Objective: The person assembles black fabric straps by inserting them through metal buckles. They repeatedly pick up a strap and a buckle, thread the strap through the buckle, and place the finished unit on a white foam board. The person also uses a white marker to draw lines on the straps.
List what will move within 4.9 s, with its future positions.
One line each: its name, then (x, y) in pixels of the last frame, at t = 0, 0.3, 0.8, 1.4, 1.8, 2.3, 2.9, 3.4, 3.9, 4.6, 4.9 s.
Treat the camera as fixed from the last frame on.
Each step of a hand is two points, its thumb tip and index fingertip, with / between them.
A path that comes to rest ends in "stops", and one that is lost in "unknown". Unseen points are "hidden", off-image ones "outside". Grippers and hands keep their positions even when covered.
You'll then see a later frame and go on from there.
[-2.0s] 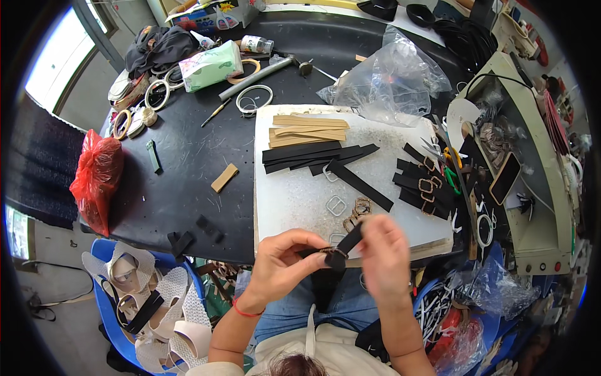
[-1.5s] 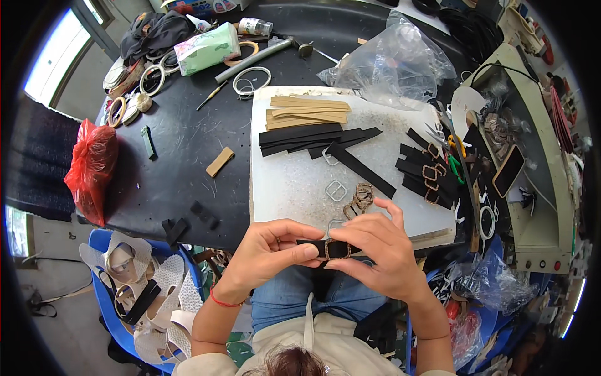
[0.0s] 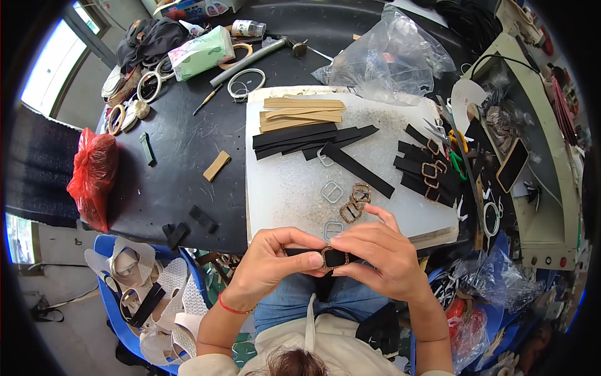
black fabric strap: (332, 257) (337, 243) hidden hidden hidden hidden hidden hidden hidden hidden hidden
metal buckle: (335, 257) (337, 242) hidden hidden hidden hidden hidden hidden hidden hidden hidden
black fabric strap: (359, 170) (359, 170) (341, 156) (335, 221) (338, 222) (344, 234) (333, 228) (338, 238) (345, 229) (329, 239) (322, 231)
metal buckle: (333, 230) (333, 230) (327, 217) (319, 199) (323, 217) (332, 230) (331, 213) (335, 230) (346, 229) (321, 244) (306, 233)
left hand: (317, 258)/(323, 243) (316, 239)/(316, 226) (330, 242)/(339, 227) (305, 202)/(312, 192) (320, 228)/(317, 206) (329, 243)/(329, 225) (321, 227)/(312, 212) (326, 237)/(324, 223) (305, 245)/(309, 229) (328, 256)/(329, 224) (310, 249)/(313, 214)
right hand: (336, 272)/(334, 241) (350, 249)/(353, 222) (357, 175)/(353, 159) (340, 218)/(341, 210) (337, 222)/(341, 220) (341, 240)/(346, 219) (348, 233)/(342, 245) (348, 216)/(339, 221) (387, 210)/(387, 216) (369, 221)/(366, 225) (351, 230)/(360, 222)

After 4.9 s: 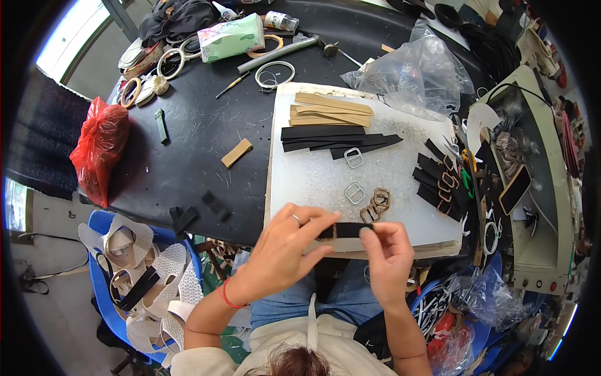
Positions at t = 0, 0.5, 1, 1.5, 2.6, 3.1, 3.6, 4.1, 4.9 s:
black fabric strap: (344, 230) (305, 221) (449, 183) hidden hidden hidden hidden hidden hidden
metal buckle: (327, 231) (313, 222) (447, 180) hidden hidden hidden hidden hidden hidden
black fabric strap: hidden hidden hidden (387, 162) (351, 212) (358, 213) (365, 221) (353, 227) (349, 231)
metal buckle: (354, 194) (354, 194) (354, 194) (354, 194) (331, 191) (337, 191) (351, 207) (351, 222) (354, 213)
black fabric strap: hidden hidden (327, 146) (325, 166) stops
bunch of tan strips: (329, 119) (329, 119) (318, 133) stops
left hand: (326, 247)/(335, 213) (280, 238)/(290, 223) (292, 163)/(300, 153) (331, 197)/(341, 184) (319, 191)/(324, 177) (326, 199)/(327, 183) (343, 221)/(346, 198) (344, 234)/(345, 210) (340, 225)/(332, 210)
right hand: (368, 232)/(376, 226) (311, 236)/(314, 208) (443, 188)/(457, 169) (394, 177)/(394, 162) (357, 219)/(358, 207) (350, 209)/(355, 203) (351, 216)/(357, 212) (358, 233)/(364, 223) (363, 230)/(357, 244)

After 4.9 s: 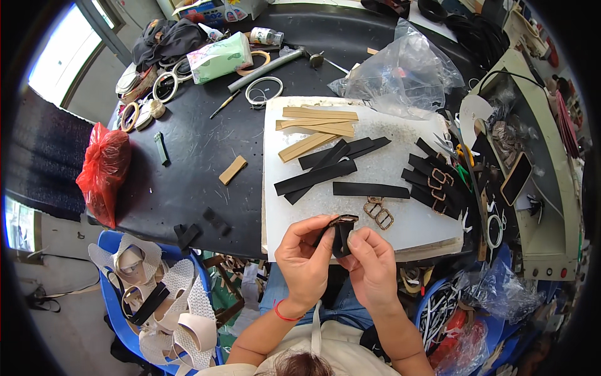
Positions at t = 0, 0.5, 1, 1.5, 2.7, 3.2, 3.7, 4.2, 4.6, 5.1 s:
black fabric strap: (341, 238) (350, 246) (336, 261) (338, 260) hidden hidden hidden hidden hidden hidden
metal buckle: (345, 220) (350, 236) (339, 254) (343, 261) (434, 179) stops
black fabric strap: (371, 190) (371, 190) (371, 190) (371, 190) (361, 173) (380, 245) (373, 241) (371, 238) (363, 237) (363, 245)
metal buckle: hidden hidden (382, 218) (382, 218) (375, 214) (345, 223) (354, 220) (352, 227) (337, 238) (356, 241)
left hand: (332, 232)/(323, 218) (340, 248)/(336, 230) (328, 257)/(329, 239) (329, 259)/(332, 238) (368, 233)/(371, 223) (340, 222)/(342, 207) (346, 225)/(348, 209) (339, 233)/(352, 219) (329, 229)/(343, 217) (349, 254)/(350, 233)
right hand: (354, 236)/(350, 250) (355, 230)/(351, 232) (354, 248)/(344, 248) (338, 278)/(341, 241) (366, 181)/(361, 169) (373, 244)/(377, 235) (361, 228)/(362, 225) (362, 234)/(364, 228) (357, 238)/(364, 229) (360, 246)/(365, 239)

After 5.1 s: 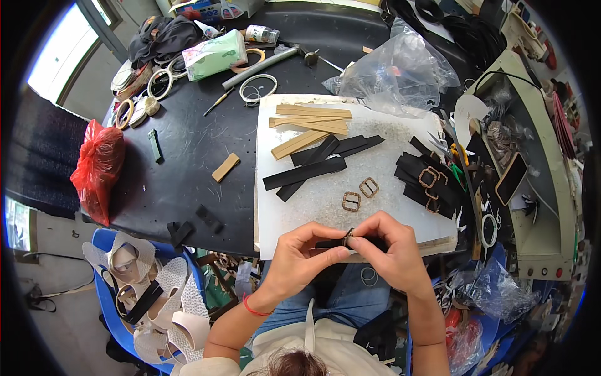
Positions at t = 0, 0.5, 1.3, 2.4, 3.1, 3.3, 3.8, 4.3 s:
black fabric strap: (355, 243) (349, 225) (345, 232) (330, 255) hidden hidden hidden hidden
metal buckle: (348, 239) (338, 223) (347, 229) (345, 255) (411, 196) (426, 180) stops
black fabric strap: (304, 173) (304, 173) (304, 173) (304, 173) (311, 169) (342, 216) (379, 236) (362, 234)
metal buckle: (351, 201) (351, 201) (351, 201) (351, 201) (351, 201) (351, 201) (341, 209) (349, 211)
left hand: (342, 252)/(342, 231) (336, 240)/(329, 223) (336, 241)/(331, 228) (323, 253)/(334, 234) (282, 195)/(285, 180) (332, 210)/(336, 195) (340, 215)/(340, 200) (340, 219)/(341, 201)
right hand: (353, 244)/(358, 237) (388, 215)/(409, 200) (357, 231)/(351, 239) (341, 270)/(345, 241) (399, 200)/(410, 173) (366, 220)/(359, 198) (381, 231)/(375, 223) (355, 228)/(358, 227)

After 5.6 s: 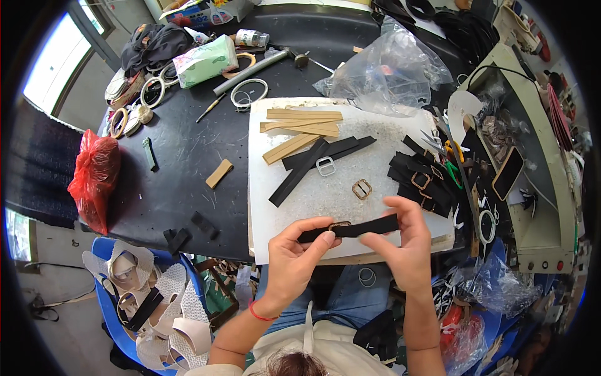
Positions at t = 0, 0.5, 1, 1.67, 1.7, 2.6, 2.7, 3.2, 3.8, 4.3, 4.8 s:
black fabric strap: (351, 229) (343, 242) (343, 235) (329, 256) (328, 258) (435, 181) (428, 178) hidden hidden hidden hidden
metal buckle: (340, 227) (344, 226) (344, 231) (336, 257) (335, 258) (433, 178) (426, 177) stops
black fabric strap: (299, 172) (299, 172) (299, 172) (299, 172) (299, 172) (299, 172) (304, 173) (301, 195) (365, 252) (354, 250) (341, 250)
metal buckle: (326, 166) (326, 166) (326, 166) (326, 166) (326, 166) (326, 166) (326, 166) (326, 166) (328, 191) (344, 212) (353, 228)
left hand: (332, 237)/(329, 221) (335, 240)/(328, 223) (331, 240)/(327, 231) (325, 257)/(326, 243) (324, 258)/(326, 244) (282, 195)/(279, 179) (281, 197)/(281, 184) (259, 183)/(269, 170) (319, 189)/(327, 180) (332, 228)/(342, 211) (331, 240)/(350, 227)
right hand: (369, 229)/(382, 206) (356, 244)/(351, 251) (354, 234)/(344, 241) (348, 260)/(363, 229) (338, 268)/(350, 235) (425, 194)/(440, 167) (419, 194)/(434, 164) (294, 247)/(285, 219) (359, 250)/(361, 234) (346, 223)/(346, 226) (356, 221)/(350, 223)

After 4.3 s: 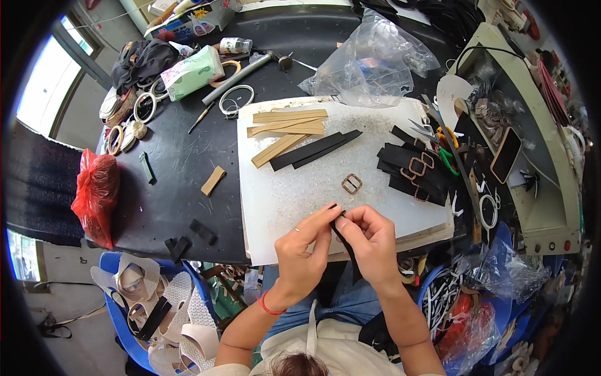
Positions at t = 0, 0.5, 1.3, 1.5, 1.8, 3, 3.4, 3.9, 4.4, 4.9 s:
black fabric strap: (348, 246) (334, 247) (331, 212) (307, 205) (313, 214) (325, 240) (328, 235) (343, 247) (335, 247) (334, 249)
metal buckle: (335, 209) (345, 224) (343, 217) (325, 217) (318, 216) (328, 232) (332, 233) (344, 247) (336, 247) (333, 250)
left hand: (325, 225)/(334, 208) (324, 237)/(341, 223) (289, 219)/(307, 189) (330, 239)/(314, 201) (321, 232)/(314, 205) (319, 236)/(317, 198) (318, 236)/(324, 201) (335, 259)/(343, 221) (340, 261)/(338, 231) (340, 266)/(337, 236)
right hand: (338, 220)/(339, 223) (347, 216)/(341, 219) (350, 219)/(349, 212) (337, 219)/(337, 216) (338, 230)/(332, 221) (337, 237)/(334, 236) (339, 234)/(337, 223) (366, 202)/(363, 211) (351, 224)/(350, 244) (353, 223)/(351, 239)

